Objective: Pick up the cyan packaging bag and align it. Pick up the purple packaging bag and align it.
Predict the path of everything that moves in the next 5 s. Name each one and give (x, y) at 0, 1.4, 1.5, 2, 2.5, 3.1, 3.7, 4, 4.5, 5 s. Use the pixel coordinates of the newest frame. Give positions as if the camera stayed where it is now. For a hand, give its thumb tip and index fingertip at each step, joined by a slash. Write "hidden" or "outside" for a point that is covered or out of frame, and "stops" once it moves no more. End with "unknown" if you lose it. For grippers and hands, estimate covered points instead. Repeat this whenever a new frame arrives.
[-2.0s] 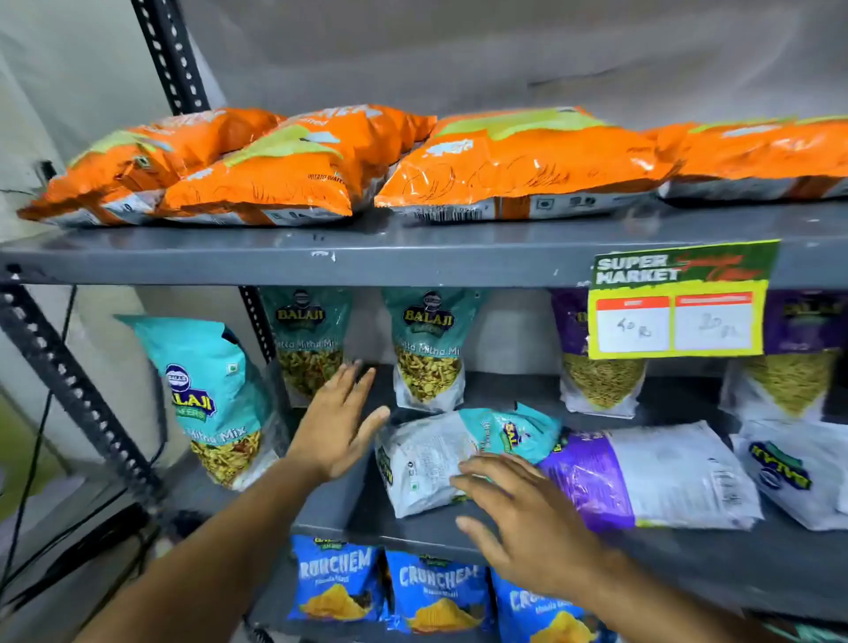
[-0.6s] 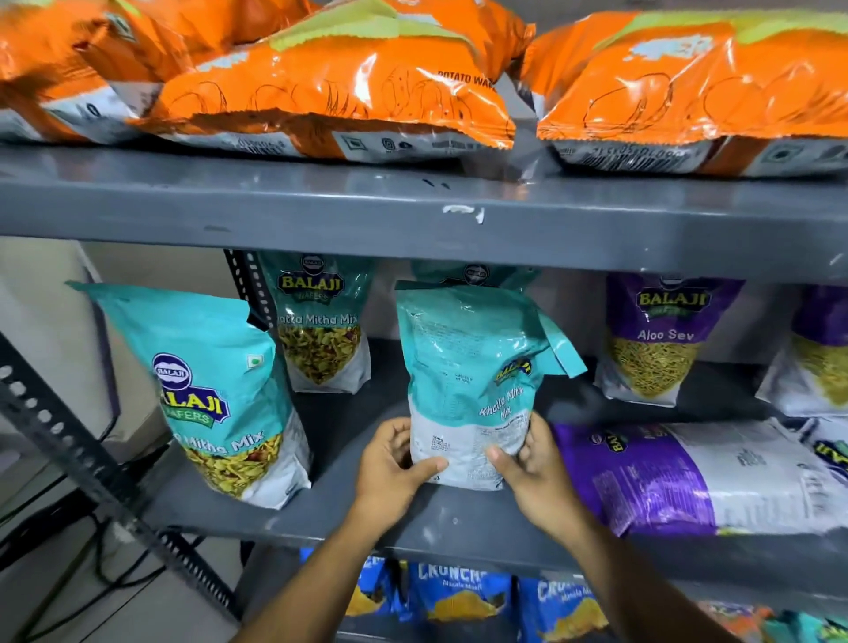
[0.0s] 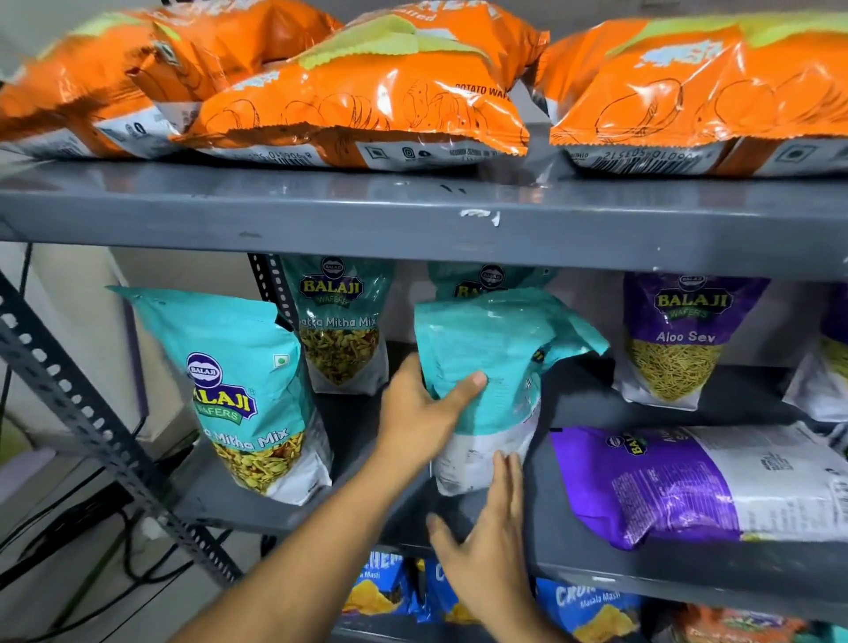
purple Balaji Aloo Sev bag: (702, 483) (702, 483) (702, 483) (685, 486) (688, 407) (671, 397) (659, 412) (652, 414) (661, 411) (661, 411)
left hand: (483, 377)/(455, 355) (459, 456)/(433, 433) (470, 474)/(454, 469) (673, 532)/(694, 575) (667, 386)/(656, 358) (631, 384)/(623, 382) (643, 484)/(591, 411) (656, 483)/(602, 425) (822, 551)/(807, 544) outside/(845, 438)
right hand: (430, 519)/(495, 454) (537, 450)/(525, 424) (566, 430)/(556, 409) (647, 426)/(657, 436) (766, 365)/(753, 376) (684, 494)/(705, 457) (691, 498)/(682, 450) (695, 498)/(686, 439) outside outside

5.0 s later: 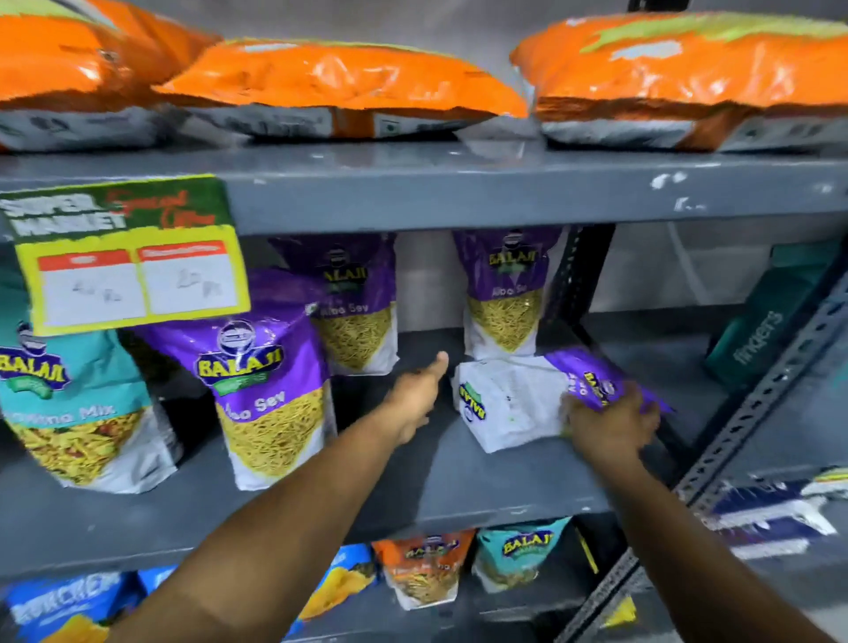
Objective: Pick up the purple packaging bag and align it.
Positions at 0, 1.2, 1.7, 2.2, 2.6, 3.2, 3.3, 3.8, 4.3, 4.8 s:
purple Balaji Aloo Sev bag: (550, 395) (480, 352) (489, 352) (449, 356) (457, 364) (534, 369) (537, 367) (551, 362) (561, 354) (569, 355)
left hand: (448, 349)/(447, 380) (488, 451)/(460, 406) (492, 342)/(474, 333) (447, 401)/(445, 395) (446, 419)/(441, 389) (523, 419)/(524, 392) (524, 420)/(526, 392) (537, 420)/(515, 381) (544, 292)/(536, 276) (257, 460)/(253, 447)
right hand: (560, 396)/(615, 391) (518, 399)/(537, 359) (466, 481)/(498, 419) (467, 441)/(493, 399) (483, 448)/(493, 398) (560, 453)/(565, 402) (561, 452)/(567, 402) (561, 450)/(568, 402) (563, 452)/(567, 406) (540, 475)/(555, 467)

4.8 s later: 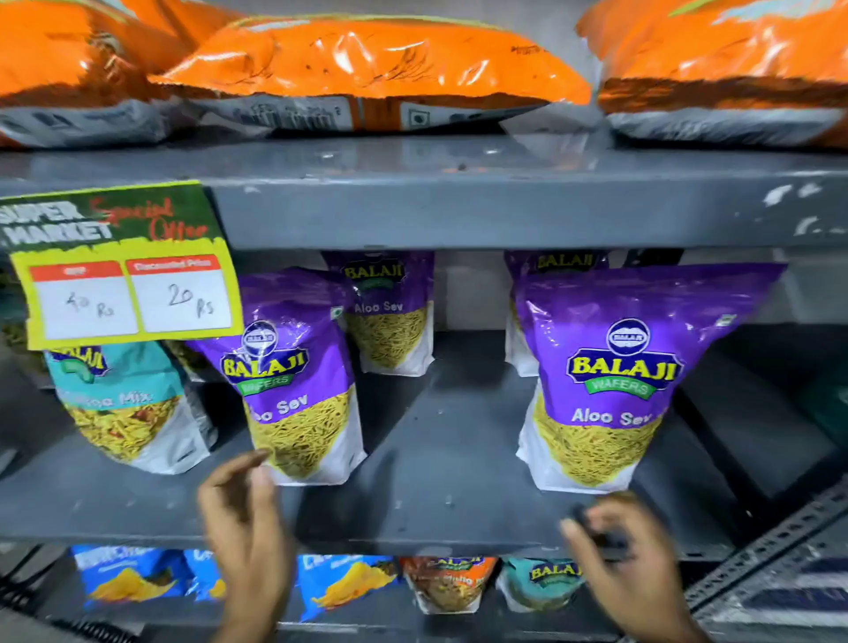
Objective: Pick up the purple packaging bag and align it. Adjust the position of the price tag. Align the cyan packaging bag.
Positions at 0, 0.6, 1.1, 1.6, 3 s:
cyan Balaji Khatta Mitha Mix bag: (126, 398) (126, 398) (126, 398) (126, 398) (79, 385)
purple Balaji Aloo Sev bag: (289, 378) (348, 392) (379, 394) (381, 385) (294, 392)
left hand: (258, 469)/(256, 453) (300, 415)/(335, 426) (297, 345)/(275, 329) (277, 314)/(271, 307) (10, 440)/(53, 423)
right hand: (564, 516)/(584, 506) (356, 487)/(395, 434) (388, 488)/(422, 431) (392, 493)/(440, 424) (81, 501)/(140, 416)

